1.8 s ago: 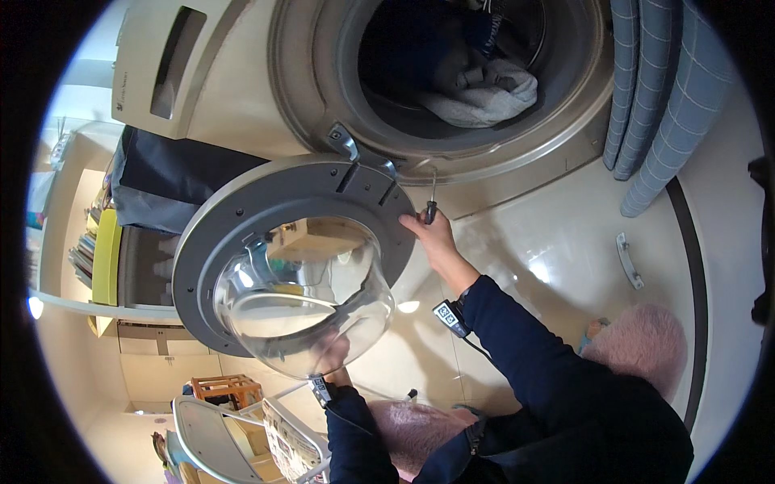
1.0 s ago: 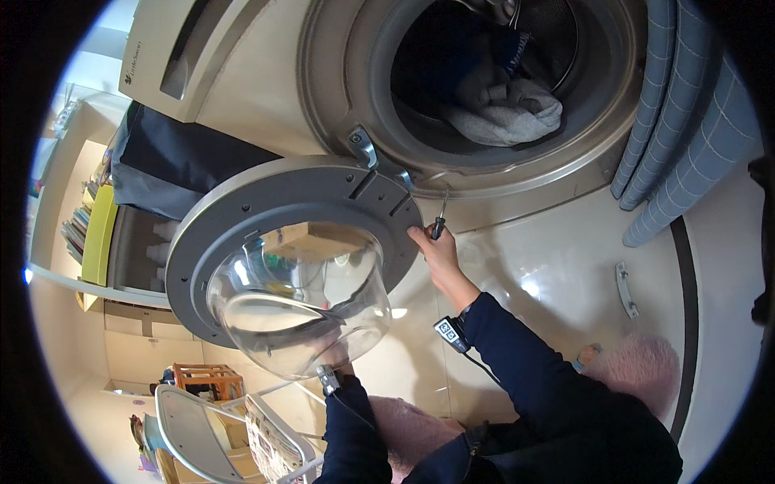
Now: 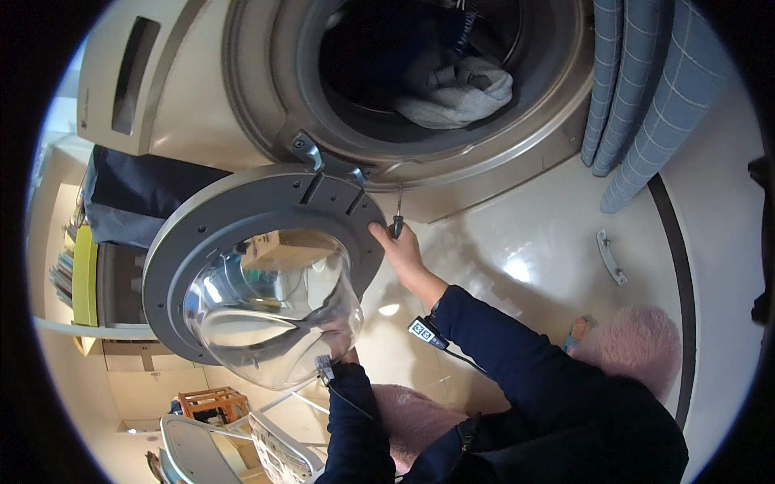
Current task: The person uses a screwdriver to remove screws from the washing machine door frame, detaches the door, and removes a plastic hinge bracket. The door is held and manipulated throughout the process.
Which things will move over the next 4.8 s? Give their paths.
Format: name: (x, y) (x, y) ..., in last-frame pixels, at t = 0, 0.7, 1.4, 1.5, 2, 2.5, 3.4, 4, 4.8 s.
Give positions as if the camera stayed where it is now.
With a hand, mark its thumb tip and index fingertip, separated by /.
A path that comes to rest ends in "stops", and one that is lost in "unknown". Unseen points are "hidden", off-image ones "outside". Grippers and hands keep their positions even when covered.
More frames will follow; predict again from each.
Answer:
round washing machine door with glass bowl: (263, 271) (249, 270) (248, 273) (247, 273) (251, 276) (249, 275) (246, 273) (247, 273) (273, 252)
black-handled screwdriver: (398, 219) (389, 214) (388, 175) (386, 174) (381, 169) (387, 213) (378, 209) (377, 206) (389, 198)
left hand: (331, 311)/(325, 303) (313, 305)/(328, 292) stops
right hand: (370, 225)/(387, 237) (384, 226)/(394, 224) (376, 180)/(383, 171) (371, 179)/(378, 172) (364, 172)/(381, 164) (383, 221)/(393, 211) (374, 219)/(391, 211) (372, 209)/(387, 206) (381, 203)/(383, 217)

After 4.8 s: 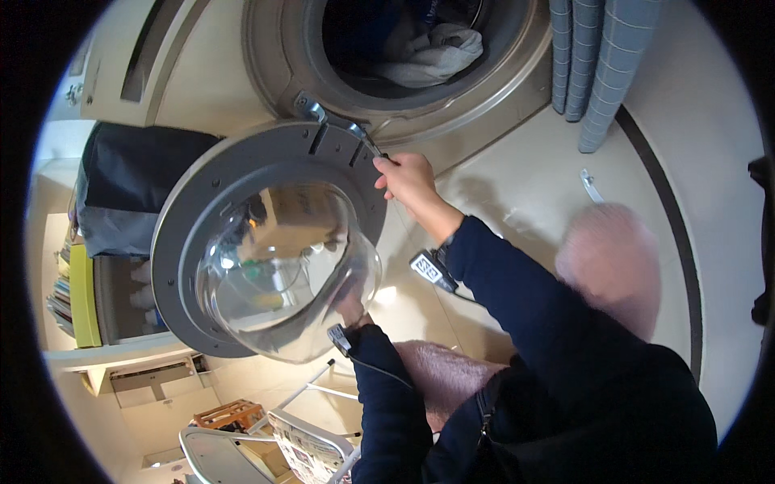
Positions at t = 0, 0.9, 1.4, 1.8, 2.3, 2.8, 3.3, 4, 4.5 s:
round washing machine door with glass bowl: (269, 240) (281, 214) (287, 219) (284, 220) (278, 220) (261, 230) stops
black-handled screwdriver: (381, 156) (377, 133) (393, 151) (383, 135) (382, 140) (366, 143) stops
left hand: (327, 273)/(332, 262) (328, 273)/(337, 249) (370, 263)/(358, 267) (361, 262)/(355, 256) (365, 261)/(354, 254) (354, 272)/(345, 262) (351, 273)/(341, 262) (344, 275)/(341, 265) (339, 275)/(339, 264)
right hand: (375, 161)/(378, 175) (375, 133)/(391, 140) (377, 147)/(382, 147) (381, 131)/(372, 148) (386, 146)/(394, 149) (361, 152)/(371, 153) (353, 141)/(360, 151) (362, 148)/(365, 161) (370, 142)/(359, 155)

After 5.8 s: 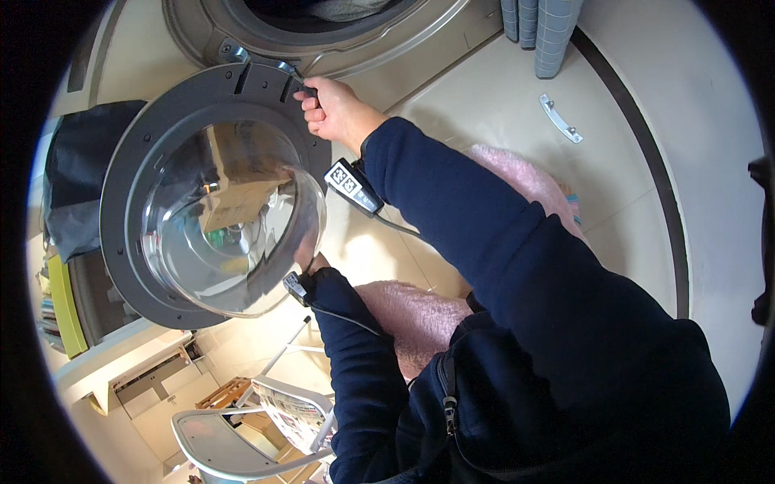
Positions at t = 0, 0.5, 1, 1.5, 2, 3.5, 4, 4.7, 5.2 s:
round washing machine door with glass bowl: (216, 196) (216, 198) (216, 197) (217, 196) (215, 196) (216, 199) (215, 198) (213, 200) (209, 211)
black-handled screwdriver: (306, 90) (303, 86) (305, 82) (309, 81) (305, 87) (310, 84) (299, 82) (309, 91) (321, 69)
right hand: (303, 83)/(300, 95) (306, 81)/(300, 99) (306, 84)/(319, 90) (313, 92)/(322, 84) (302, 80)/(305, 94) (306, 88)/(322, 95) (303, 84)/(305, 98) (314, 93)/(323, 99) (299, 80)/(302, 82)

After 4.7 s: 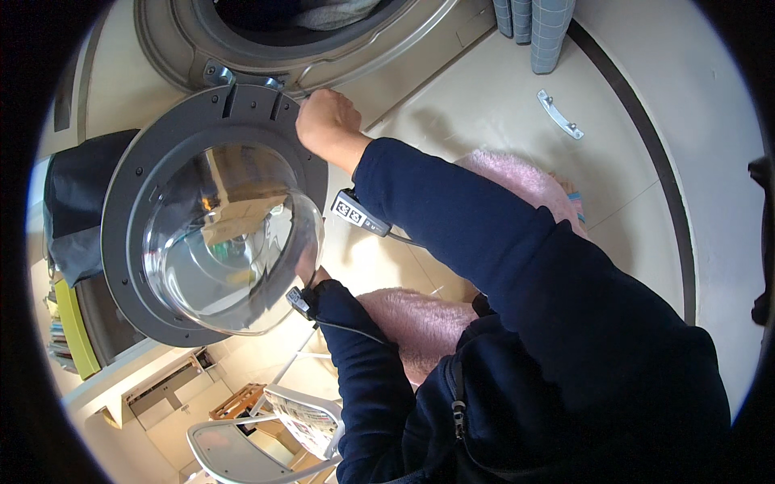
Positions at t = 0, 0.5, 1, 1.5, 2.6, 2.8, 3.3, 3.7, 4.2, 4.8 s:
round washing machine door with glass bowl: (214, 215) (211, 226) (210, 229) (225, 224) (244, 199) stops
black-handled screwdriver: (300, 103) (311, 79) (306, 77) (328, 57) (253, 73) (248, 74) (233, 73) (245, 69) (255, 64) (355, 59)
left hand: (306, 237)/(309, 232) (302, 239)/(305, 234) (303, 240)/(305, 235) (310, 241)/(308, 236) (324, 227)/(317, 226) (325, 220)/(309, 221) (321, 227)/(314, 225) (319, 224)/(312, 224) (318, 226)/(312, 225) (324, 223)/(317, 221)
right hand: (305, 105)/(315, 110) (290, 91)/(293, 93) (280, 89)/(283, 90) (310, 68)/(327, 56) (263, 82)/(256, 63) (261, 83)/(254, 65) (249, 83)/(237, 69) (250, 83)/(251, 67) (243, 75)/(256, 72) (346, 66)/(357, 72)

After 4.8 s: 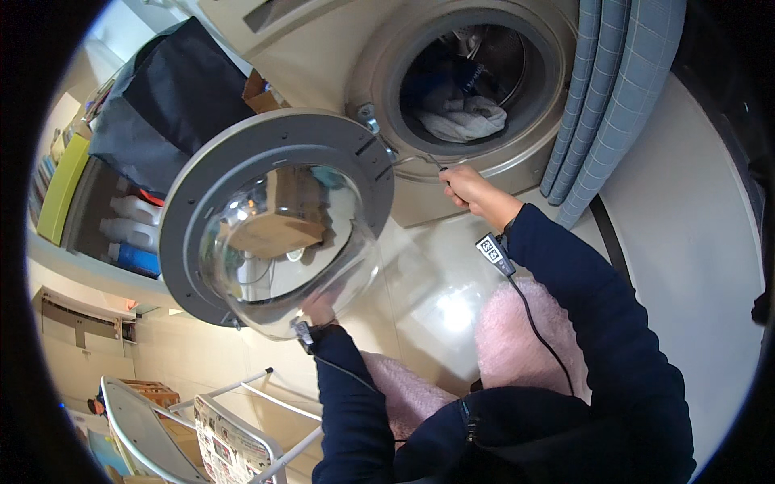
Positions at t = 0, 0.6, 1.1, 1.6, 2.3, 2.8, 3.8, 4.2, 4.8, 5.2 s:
round washing machine door with glass bowl: (276, 220) (249, 245) (238, 266) (231, 274) (278, 228) (269, 237) (298, 216) (298, 218) (300, 215) (289, 234)
black-handled screwdriver: (443, 171) (408, 192) (409, 181) (414, 190) (411, 178) (413, 183) (414, 172) (413, 177) (415, 172) (412, 171)
left hand: (337, 285)/(328, 281) (289, 286)/(296, 277) (286, 290)/(295, 275) (273, 287)/(286, 275) (295, 274)/(304, 264) (276, 290)/(291, 273) (331, 264)/(328, 257) (331, 259)/(330, 253) (330, 263)/(329, 256) (315, 283)/(316, 275)
right hand: (436, 172)/(439, 181) (401, 195)/(407, 207) (399, 183)/(389, 173) (404, 191)/(394, 184) (394, 179)/(399, 167) (402, 177)/(408, 172) (410, 166)/(417, 159) (408, 175)/(415, 159) (409, 169)/(415, 157) (408, 170)/(410, 162)

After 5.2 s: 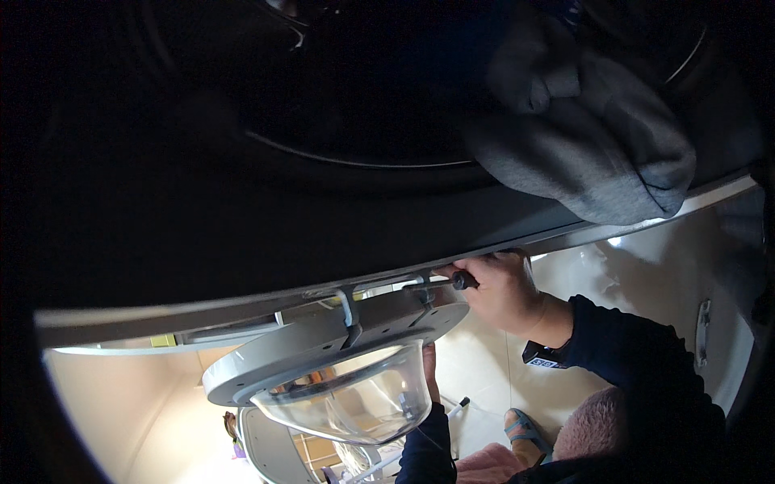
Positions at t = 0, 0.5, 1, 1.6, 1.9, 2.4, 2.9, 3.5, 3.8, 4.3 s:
round washing machine door with glass bowl: (337, 361) (344, 334) (361, 302) (358, 293) (356, 293) (352, 272) (334, 267) (329, 283) (328, 278) (328, 287)
black-handled screwdriver: (454, 281) (447, 242) (466, 208) (477, 213) (469, 222) (480, 276) (448, 293) (445, 280) stops
left hand: (395, 347)/(397, 334) (393, 350)/(398, 332) (406, 344)/(410, 320) (392, 352)/(404, 313) (392, 346)/(412, 307) (388, 341)/(404, 304) (384, 328)/(409, 296) (377, 324)/(406, 299) (374, 329)/(406, 303) (375, 335)/(413, 313)
right hand: (449, 278)/(450, 267) (438, 251)/(448, 245) (456, 219)/(467, 221) (465, 220)/(468, 224) (462, 228)/(459, 229) (475, 287)/(493, 272) (448, 307)/(465, 290) (446, 297)/(462, 278) stops

